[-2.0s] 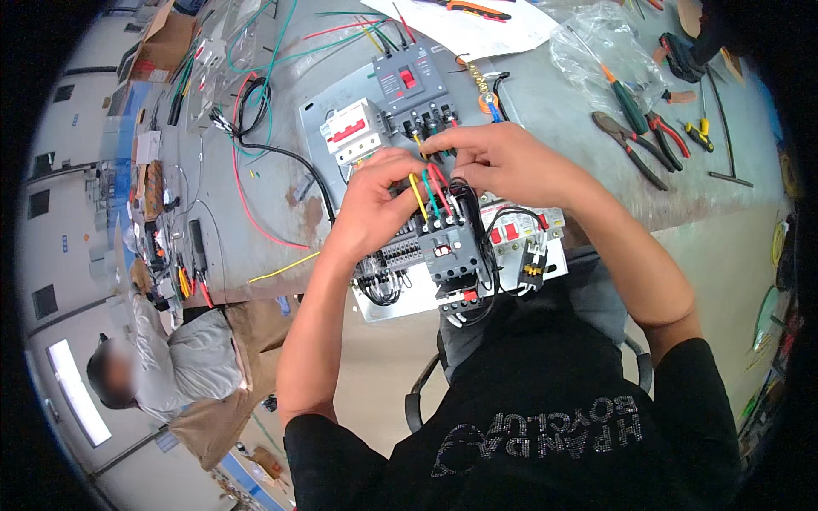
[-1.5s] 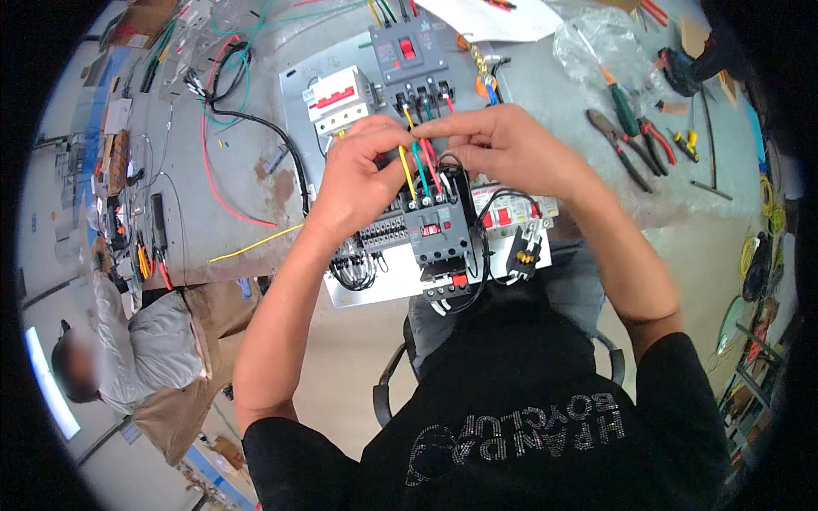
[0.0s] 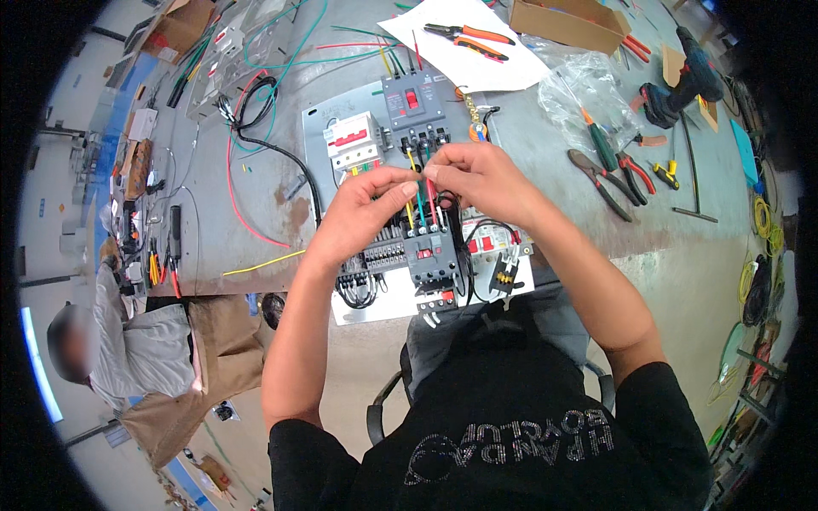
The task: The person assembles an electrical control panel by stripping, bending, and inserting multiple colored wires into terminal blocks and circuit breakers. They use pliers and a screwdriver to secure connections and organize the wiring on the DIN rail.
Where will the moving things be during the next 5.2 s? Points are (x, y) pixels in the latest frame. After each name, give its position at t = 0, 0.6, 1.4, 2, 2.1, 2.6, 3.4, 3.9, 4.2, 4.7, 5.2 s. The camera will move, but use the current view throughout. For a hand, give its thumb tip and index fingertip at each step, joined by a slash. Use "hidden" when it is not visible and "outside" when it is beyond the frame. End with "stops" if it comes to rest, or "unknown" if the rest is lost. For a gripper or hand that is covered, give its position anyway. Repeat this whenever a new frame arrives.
left hand: (412, 188)/(421, 182) (406, 212)/(414, 184) (387, 221)/(395, 178) (382, 203)/(396, 187) (386, 196)/(399, 182) (414, 191)/(425, 181) (399, 179)/(412, 170) (374, 185)/(379, 168) (363, 224)/(364, 209) (328, 259)/(324, 245) (302, 186)/(292, 171)
right hand: (430, 171)/(434, 185) (475, 191)/(471, 182) (529, 195)/(516, 182) (547, 213)/(539, 201) (547, 210)/(538, 200) (543, 206)/(535, 197) (532, 199)/(524, 192) (563, 204)/(559, 193) (591, 214)/(588, 205) (591, 207)/(587, 199) (594, 220)/(592, 215)

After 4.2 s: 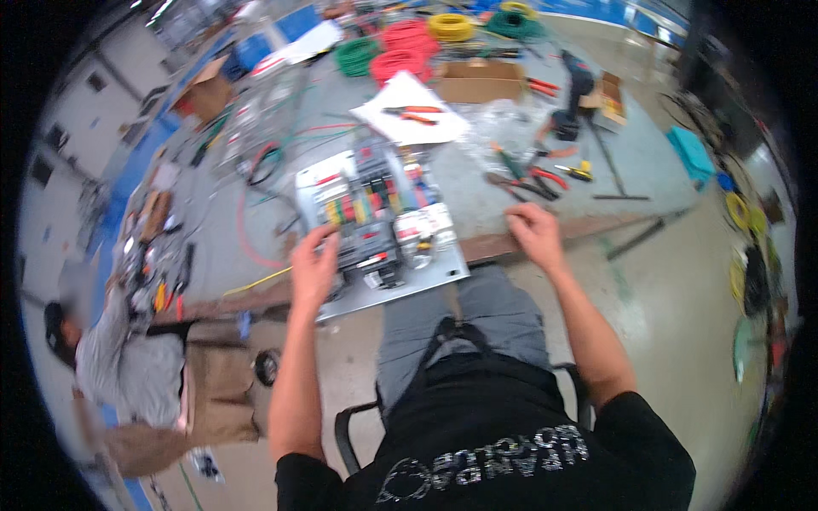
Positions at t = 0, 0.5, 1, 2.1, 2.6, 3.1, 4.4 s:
small gray terminal cover: (289, 225) (289, 225) (293, 225) (364, 216) (366, 216) (370, 223) (370, 226)
left hand: (333, 237)/(334, 229) (306, 260)/(305, 252) (294, 231)/(288, 221) (356, 222)/(362, 208) (354, 229)/(357, 209) (355, 232)/(359, 221) (353, 235)/(360, 228)
right hand: (514, 218)/(510, 213) (513, 214)/(510, 210) (518, 223)/(516, 220) (378, 218)/(372, 206) (382, 219)/(377, 204) (380, 219)/(383, 213) (385, 221)/(384, 218)

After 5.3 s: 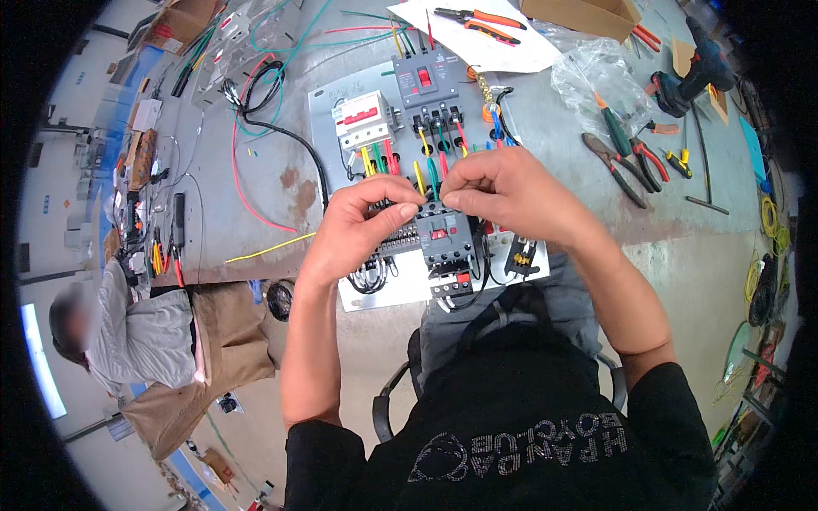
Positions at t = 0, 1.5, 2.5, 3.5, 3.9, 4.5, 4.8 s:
black and white auxiliary contact block: (521, 254) (521, 254) (521, 254) (521, 254) (497, 233) (446, 225) (464, 206)
left hand: (412, 211)/(419, 204) (423, 235)/(420, 206) (422, 249)/(417, 208) (453, 295)/(427, 229) (448, 287)/(423, 217) (440, 255)/(417, 202) (442, 251)/(424, 201)
right hand: (453, 201)/(455, 201) (449, 212)/(439, 204) (555, 166)/(546, 162) (516, 291)/(530, 203) (511, 261)/(494, 197) (469, 249)/(433, 182) (485, 241)/(464, 173)

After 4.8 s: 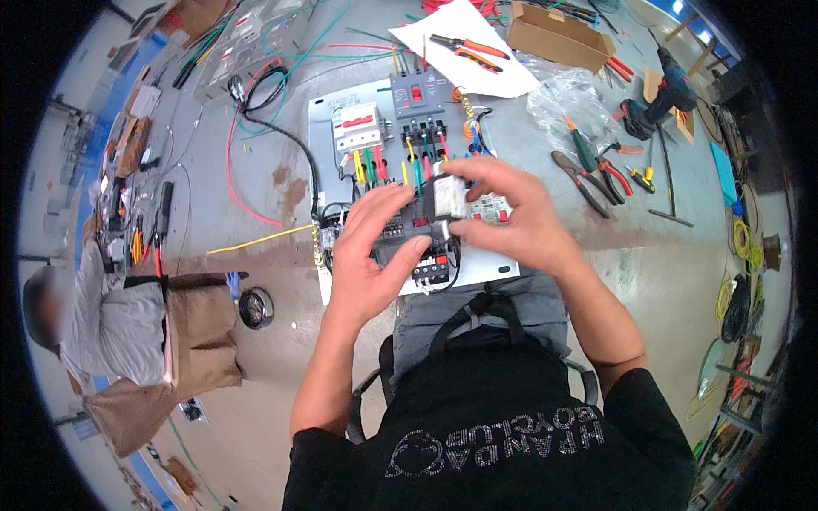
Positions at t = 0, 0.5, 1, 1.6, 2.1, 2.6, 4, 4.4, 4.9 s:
black and white auxiliary contact block: (445, 198) (418, 201) (419, 225) (422, 217) stops
red and black long-nose pliers: (608, 172) (608, 172) (608, 172) (608, 172) (608, 172) (608, 172) (608, 170) (614, 172) (634, 185)
left hand: (422, 242)/(409, 196) (437, 278)/(399, 197) (443, 281)/(398, 196) (442, 286)/(401, 207) (367, 288)/(333, 249) (362, 298)/(325, 269) (364, 183)/(352, 191) stops
right hand: (462, 231)/(447, 170) (438, 219)/(407, 174) (444, 244)/(406, 199) (512, 229)/(510, 197) (492, 243)/(498, 184) (489, 237)/(506, 181) (607, 181)/(615, 167) (616, 177)/(620, 175) (646, 185)/(630, 184)

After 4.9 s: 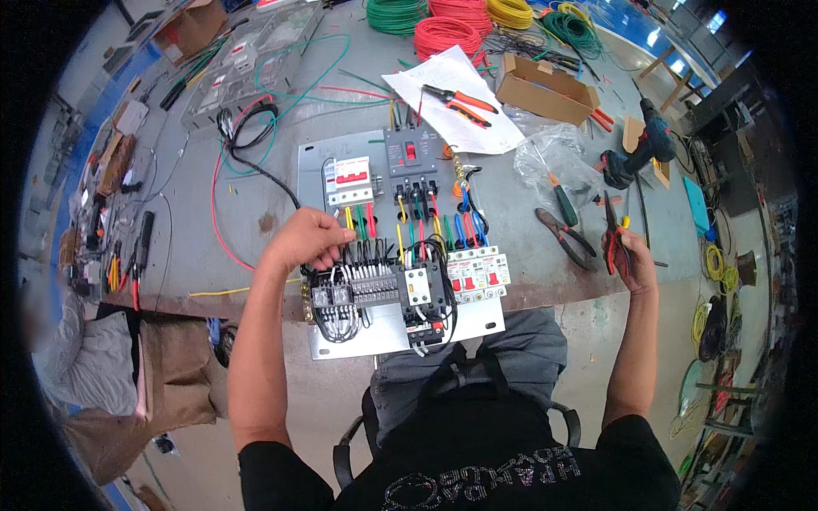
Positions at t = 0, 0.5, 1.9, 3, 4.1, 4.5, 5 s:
electrical control panel: (396, 240) (396, 240) (396, 244) (383, 229) (376, 221) stops
red and black long-nose pliers: (613, 236) (600, 244) (555, 283) (517, 163) (436, 112) (427, 114) (430, 116)
left hand: (354, 233)/(337, 248) (353, 198)/(335, 212) (356, 148)/(352, 146) (397, 118)/(406, 117) (399, 109)/(408, 109) stops
right hand: (625, 236)/(609, 235) (607, 249)/(586, 246) (545, 288)/(540, 295) (514, 181)/(514, 182) (455, 125)/(456, 113) (446, 126)/(450, 116) (438, 132)/(450, 125)

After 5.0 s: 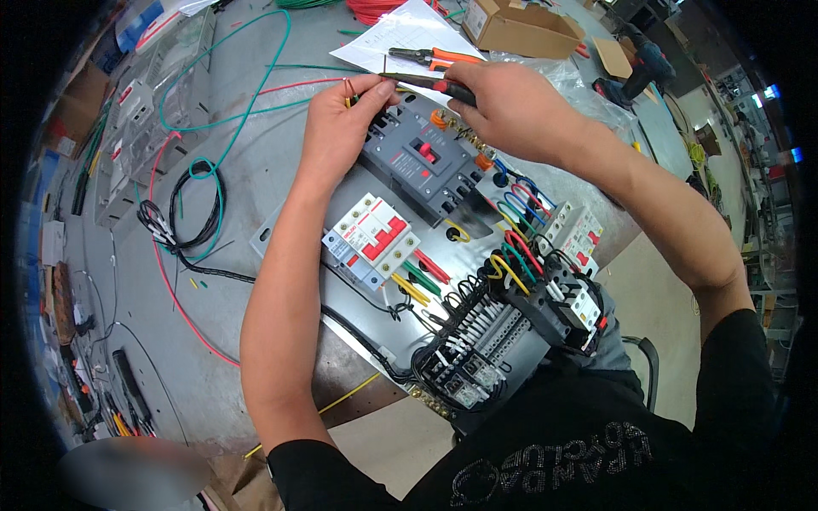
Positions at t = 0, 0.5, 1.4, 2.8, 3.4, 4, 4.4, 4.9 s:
left hand: (389, 86)/(395, 86) (387, 87)/(391, 86) (379, 93)/(383, 93) (380, 90)/(386, 90) (381, 88)/(385, 87) (382, 91)/(386, 86) (383, 88)/(390, 81) (377, 91)/(383, 73)
right hand: (460, 104)/(467, 92) (459, 102)/(471, 95) (443, 133)/(463, 136) (449, 108)/(449, 96) (452, 110)/(449, 94) (472, 103)/(465, 86) (456, 103)/(459, 102) (451, 96)/(439, 143)

